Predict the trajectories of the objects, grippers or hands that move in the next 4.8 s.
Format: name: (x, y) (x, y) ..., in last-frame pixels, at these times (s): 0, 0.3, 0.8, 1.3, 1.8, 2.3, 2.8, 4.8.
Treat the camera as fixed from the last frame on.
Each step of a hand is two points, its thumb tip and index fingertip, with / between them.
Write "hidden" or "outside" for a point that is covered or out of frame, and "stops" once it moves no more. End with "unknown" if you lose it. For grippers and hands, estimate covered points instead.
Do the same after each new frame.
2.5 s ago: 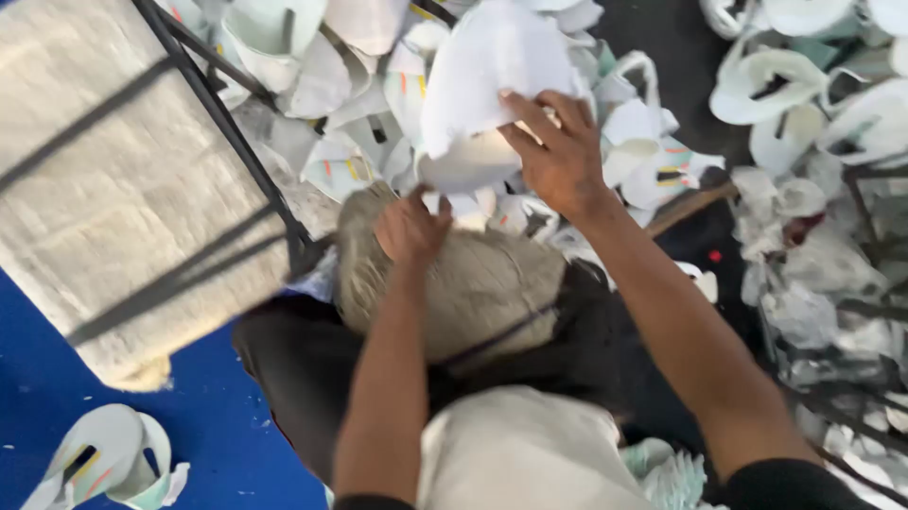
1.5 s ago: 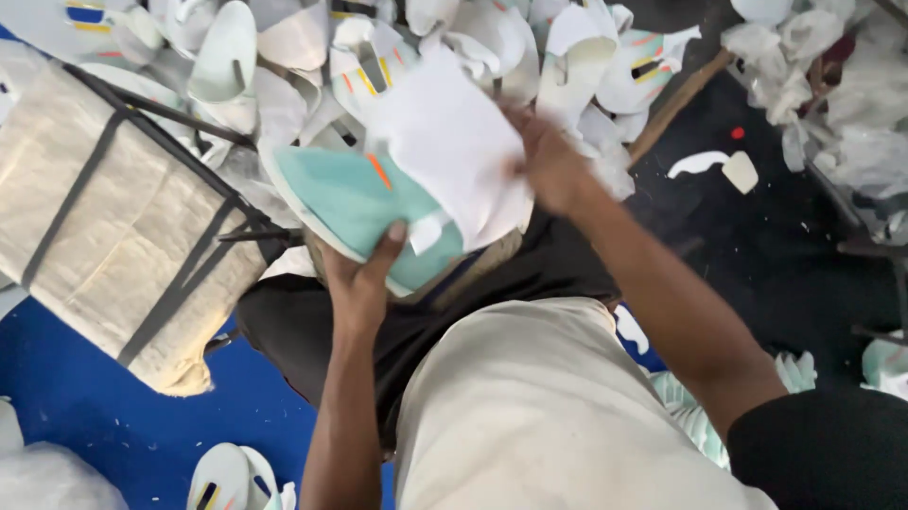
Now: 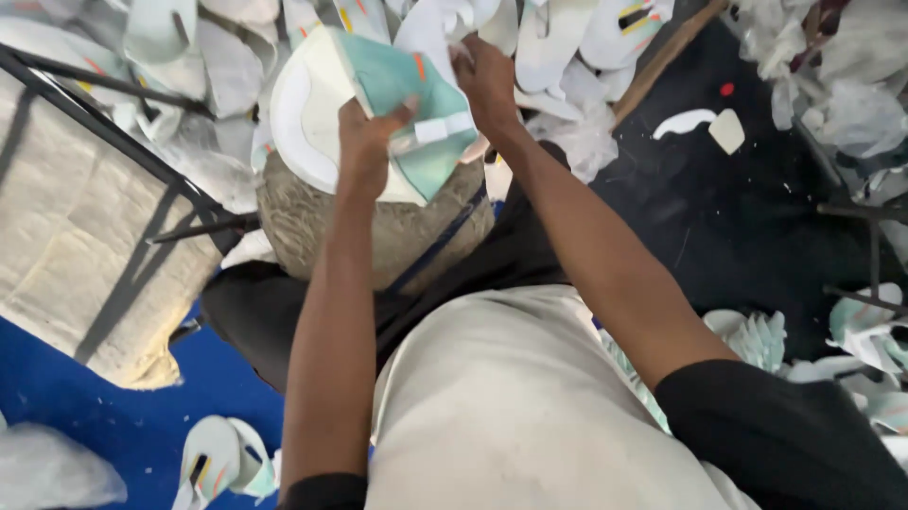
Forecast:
white and mint shoe upper: (376, 113) (388, 144) (382, 146) (352, 108) (450, 159) (408, 204) (440, 149) hidden
left hand: (411, 117)/(407, 94) (431, 167)/(431, 154) (440, 238)/(440, 222) (428, 170)/(420, 150) (457, 235)/(455, 197) (403, 213)/(383, 191) (418, 148)/(395, 115) (277, 199)/(283, 207)
right hand: (457, 51)/(465, 52) (503, 124)/(504, 72) (466, 190)/(470, 165) (464, 105)/(465, 104) (488, 101)/(488, 122) (404, 168)/(408, 141) (466, 87)/(473, 91) unknown

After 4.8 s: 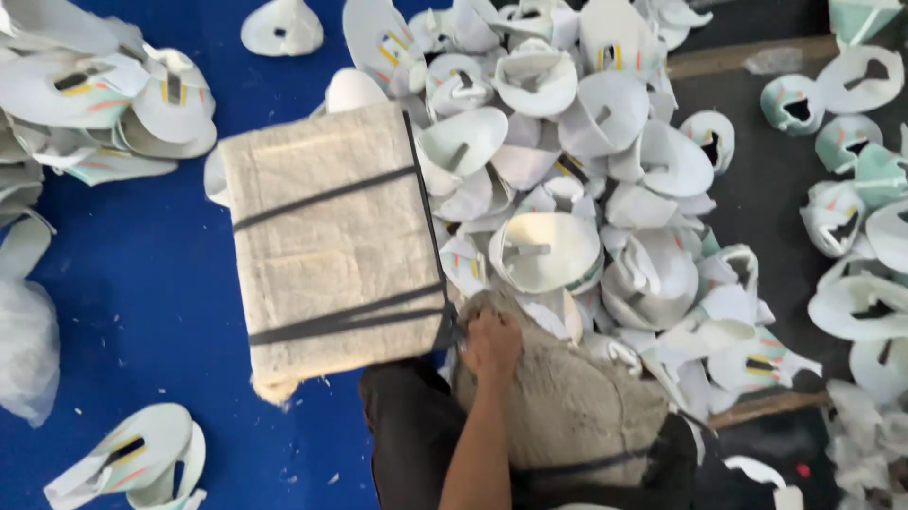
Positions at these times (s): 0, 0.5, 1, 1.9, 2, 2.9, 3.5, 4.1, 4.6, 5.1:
white and mint shoe upper: (545, 251) (545, 251) (561, 232) (665, 334) (696, 421) outside (673, 502) (734, 442) (669, 382) (706, 399)
left hand: (502, 309)/(496, 313) (515, 294)/(499, 298) (515, 303)/(507, 302) (552, 341)/(537, 317) (538, 345)/(591, 324) outside/(721, 478) (655, 503)/(638, 461) (740, 474)/(737, 442) (702, 419)/(704, 401) (751, 370)/(748, 362)

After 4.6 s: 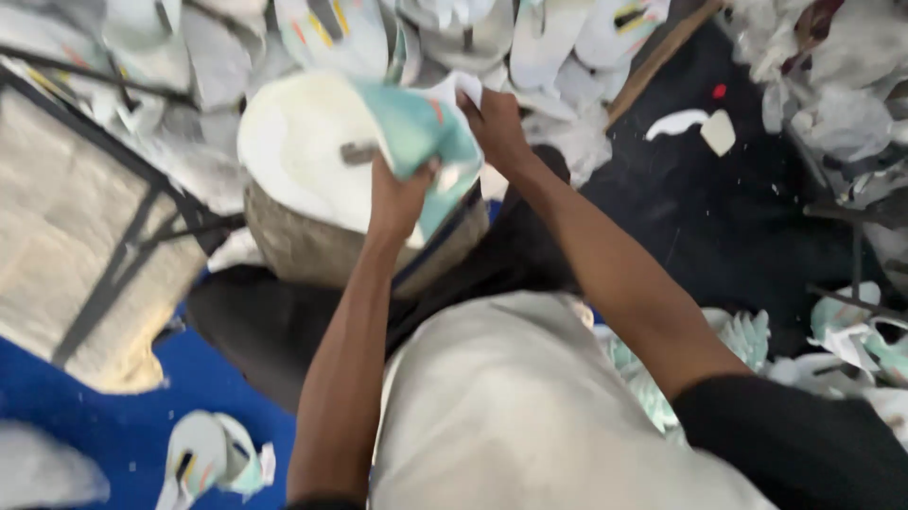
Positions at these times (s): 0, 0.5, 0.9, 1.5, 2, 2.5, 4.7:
white and mint shoe upper: (362, 149) (378, 138) (399, 138) (408, 163) (366, 119) (502, 234) hidden
left hand: (434, 160)/(430, 144) (382, 84)/(403, 78) (451, 199)/(446, 179) (474, 231)/(466, 210) (436, 185)/(415, 167) (447, 262)/(470, 232) (283, 158)/(275, 165)
right hand: (454, 85)/(459, 91) (448, 71)/(451, 53) (528, 147)/(530, 103) (475, 189)/(472, 179) (467, 110)/(488, 117) (478, 139)/(466, 156) outside

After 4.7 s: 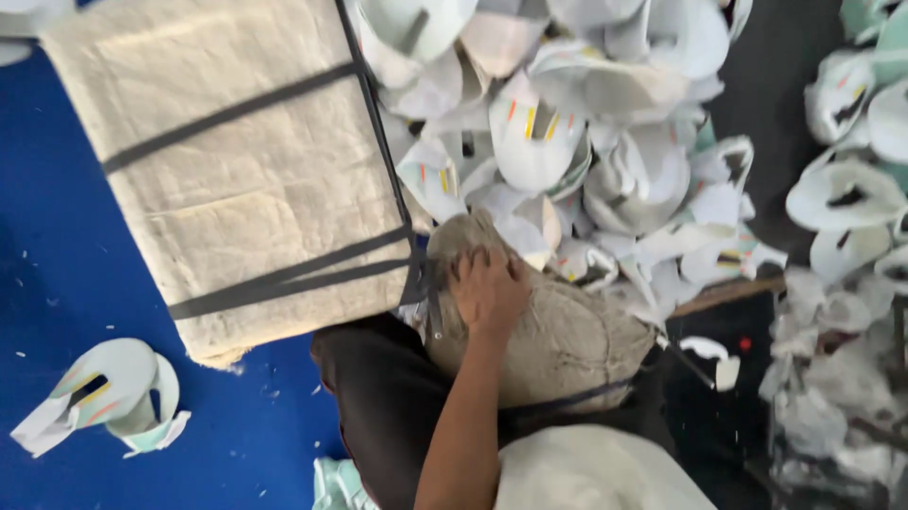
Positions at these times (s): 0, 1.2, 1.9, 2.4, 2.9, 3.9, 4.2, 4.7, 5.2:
white and mint shoe upper: (613, 82) (632, 82) (632, 190) (606, 480) outside (612, 355) (617, 348) (689, 419) (614, 429)
left hand: (511, 260)/(494, 255) (478, 263)/(468, 257) (509, 267)/(488, 250) outside/(604, 449) outside (661, 414)/(662, 380) (673, 418)/(672, 380) (675, 476)/(670, 433) outside
right hand: (773, 49)/(780, 22) (660, 103)/(679, 80) (661, 298)/(654, 267) outside outside (711, 353)/(716, 344) (705, 331)/(702, 330) (759, 474)/(794, 418) (659, 477)/(689, 447)

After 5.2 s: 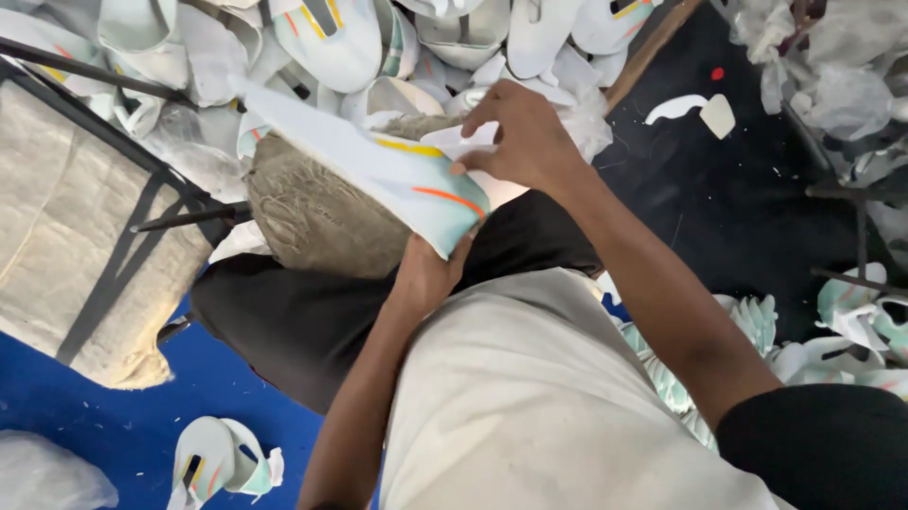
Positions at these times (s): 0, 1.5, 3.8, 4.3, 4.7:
white and mint shoe upper: (390, 163) (388, 197) hidden hidden hidden
white and mint shoe upper: (329, 34) (329, 34) (329, 34) (329, 34) (316, 60)
left hand: (469, 236)/(471, 215) (434, 292)/(413, 231) (286, 141)/(276, 149) (270, 166)/(263, 168) (269, 179)/(263, 178)
right hand: (454, 172)/(470, 135) (410, 173)/(407, 155) unknown

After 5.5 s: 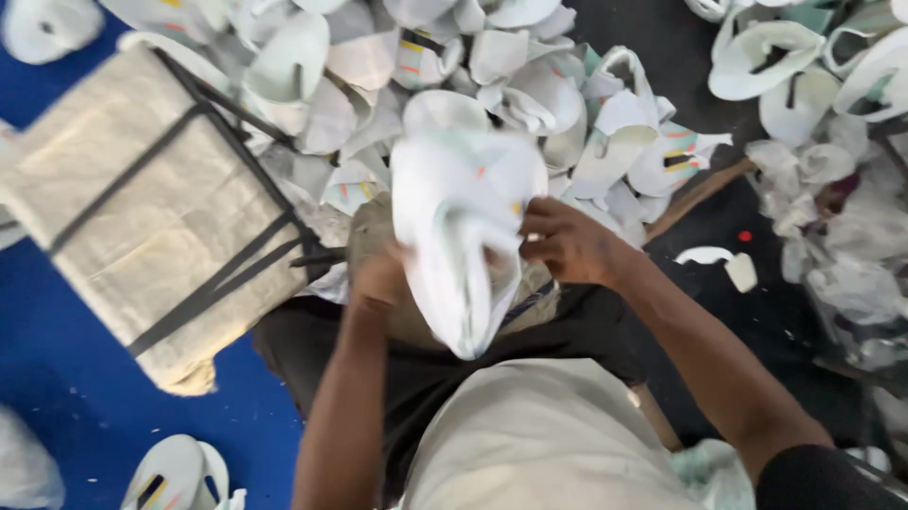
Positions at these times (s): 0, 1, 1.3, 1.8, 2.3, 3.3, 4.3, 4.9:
white and mint shoe upper: (461, 234) (468, 294) (507, 234) (467, 199) (475, 191) (521, 249) (603, 324) (566, 221)
left hand: (396, 238)/(432, 224) (469, 319)/(463, 295) (535, 262)/(533, 237) (526, 221)/(515, 192) (499, 134)/(513, 136) (554, 315)/(551, 288) (547, 341)/(574, 306) (552, 241)/(546, 216)
right hand: (541, 259)/(528, 255) (550, 281)/(551, 240) (598, 192)/(584, 205) (544, 158)/(548, 165) (531, 139)/(540, 123) (552, 274)/(562, 260) (593, 246)/(570, 244) (593, 187)/(597, 187)

